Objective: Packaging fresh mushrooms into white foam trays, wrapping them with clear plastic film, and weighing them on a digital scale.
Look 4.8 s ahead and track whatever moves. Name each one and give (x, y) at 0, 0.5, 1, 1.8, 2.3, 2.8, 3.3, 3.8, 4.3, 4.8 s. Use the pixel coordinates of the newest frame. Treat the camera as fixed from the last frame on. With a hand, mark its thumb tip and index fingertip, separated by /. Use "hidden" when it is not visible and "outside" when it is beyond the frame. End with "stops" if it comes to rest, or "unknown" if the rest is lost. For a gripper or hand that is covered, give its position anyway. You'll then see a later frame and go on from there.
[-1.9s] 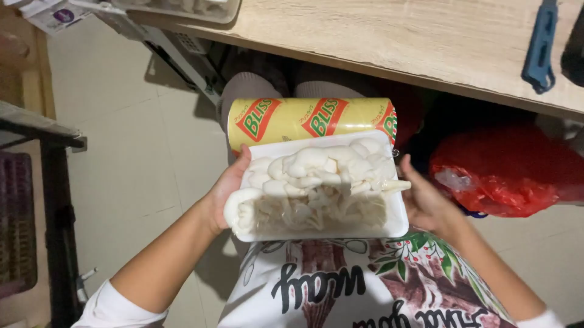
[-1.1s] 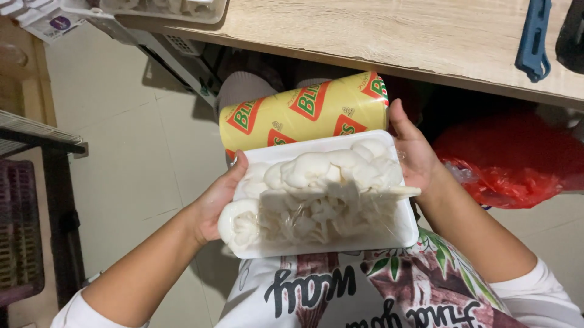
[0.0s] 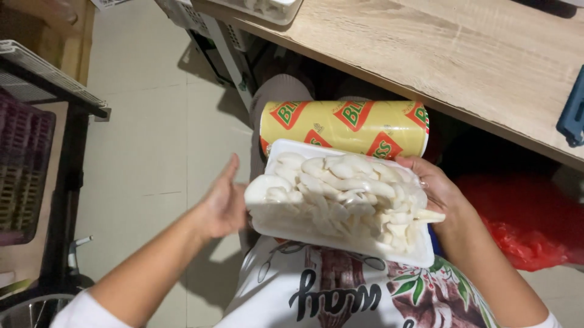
white foam tray of mushrooms: (342, 202) (338, 205) (333, 213) (336, 207) (349, 218) (344, 221) (336, 224) (334, 222) (335, 210) (336, 210)
blue utility knife: (575, 108) (575, 108) (575, 108) (546, 76) (444, 124) (391, 138) (454, 186) (450, 159) (354, 140) (284, 99)
left hand: (237, 155)/(280, 187) (295, 122)/(328, 159) (297, 135)/(332, 168) (285, 146)/(304, 161) (295, 147)/(320, 164) (289, 154)/(313, 175) (287, 153)/(312, 170) (284, 155)/(308, 165) (285, 153)/(311, 165) (271, 149)/(308, 163)
right hand: (394, 158)/(379, 171) (394, 162)/(378, 175) (398, 167)/(384, 180) (541, 118)/(572, 70) (480, 139)/(464, 124) (409, 141)/(409, 141) (486, 185)/(473, 181) (464, 163)/(448, 148) (365, 144)/(354, 129) (309, 95)/(292, 81)

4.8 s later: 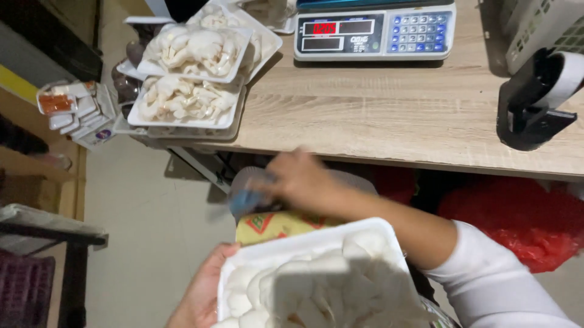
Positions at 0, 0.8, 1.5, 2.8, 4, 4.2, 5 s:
white foam tray of mushrooms: (318, 287) (362, 284) (345, 246) (347, 258) (327, 239) stops
blue utility knife: (246, 199) (439, 129) stops
left hand: (243, 249)/(282, 248) (268, 255)/(267, 274) (276, 214)/(306, 214) (290, 215)/(308, 213) (329, 196)/(341, 211) (324, 195)/(333, 209) (327, 194)/(336, 210)
right hand: (267, 188)/(247, 184) (392, 195)/(339, 214) (375, 177)/(375, 160) (394, 196)/(389, 184) (405, 225)/(402, 217) (409, 220)/(408, 215) (409, 239)/(407, 243)

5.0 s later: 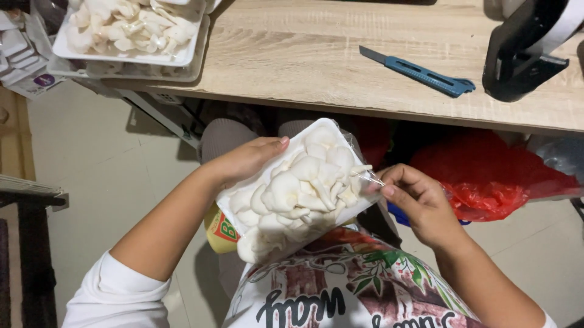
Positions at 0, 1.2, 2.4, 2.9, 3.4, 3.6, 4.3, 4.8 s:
white foam tray of mushrooms: (297, 190) (299, 197) (310, 198) (307, 193) (310, 191) (308, 195) (307, 197) (313, 201)
left hand: (295, 143)/(305, 160) (364, 143)/(358, 144) (376, 122)/(371, 132) (374, 116)/(368, 120) (382, 119)/(367, 119) (389, 114)/(378, 113) (375, 132)/(372, 131) (371, 131)/(367, 132)
right hand: (379, 188)/(376, 192) (376, 180)/(373, 187) (407, 150)/(396, 158) (386, 145)/(378, 158) (384, 151)/(380, 162) (394, 147)/(383, 159) (382, 155)/(377, 170) (378, 164)/(377, 175)

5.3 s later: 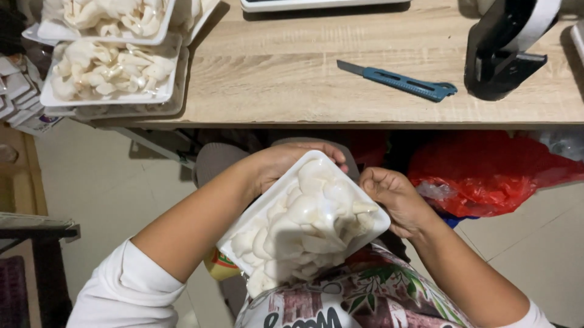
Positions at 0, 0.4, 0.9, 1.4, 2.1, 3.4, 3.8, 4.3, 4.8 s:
white foam tray of mushrooms: (306, 223) (307, 224) (306, 223) (306, 219) (286, 122) (316, 159) (301, 217) stops
left hand: (337, 163)/(346, 160) (325, 156)/(340, 172) (316, 148)/(332, 172) (303, 140)/(317, 166) (199, 71)/(252, 68) (219, 205)/(235, 205) (232, 164)/(229, 144) (248, 169)/(244, 143) (250, 169)/(246, 141)
right hand: (363, 181)/(363, 191) (368, 183)/(366, 195) (359, 186)/(360, 198) (375, 183)/(357, 172) (414, 151)/(402, 132) (331, 74)/(316, 83) (292, 143)/(279, 153) (287, 148)/(288, 150) (280, 150)/(286, 155)

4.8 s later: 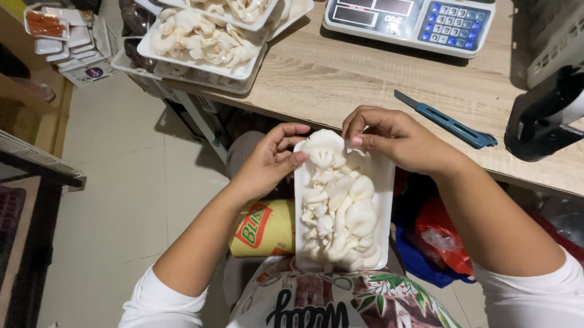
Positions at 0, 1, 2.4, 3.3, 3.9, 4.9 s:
white foam tray of mushrooms: (343, 205) (343, 210) (346, 208) (346, 209) (342, 212) (347, 219)
left hand: (306, 153)/(307, 130) (331, 140)/(323, 141) (352, 128)/(345, 126) (345, 117)/(339, 128) (342, 114)/(333, 124) (339, 124)/(332, 137)
right hand: (346, 141)/(348, 147) (345, 145)/(351, 155) (373, 145)/(372, 146) (367, 130)/(371, 138) (367, 129)/(369, 143) (351, 145)/(359, 158)

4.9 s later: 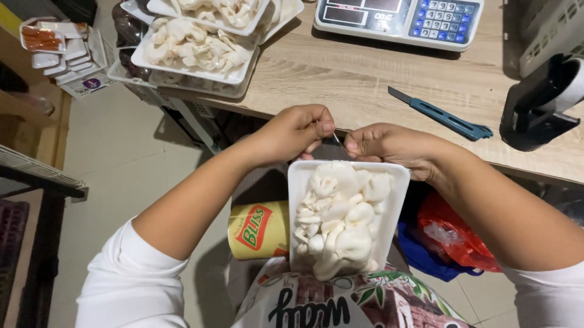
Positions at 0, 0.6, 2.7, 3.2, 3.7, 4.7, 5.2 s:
white foam tray of mushrooms: (345, 219) (341, 224) (304, 77) (346, 7) (361, 90) stops
blue utility knife: (442, 115) (442, 115) (442, 115) (442, 101) (473, 91) stops
left hand: (332, 125)/(326, 138) (335, 173)/(334, 180) (224, 38)/(267, 29) outside (426, 136)/(434, 100) (354, 125)/(308, 79) (354, 129)/(309, 80)
right hand: (346, 145)/(354, 157) (349, 171)/(348, 180) (498, 227)/(498, 228) (438, 126)/(436, 118) (438, 107)/(429, 96) (427, 105)/(421, 88) (430, 103)/(424, 85)

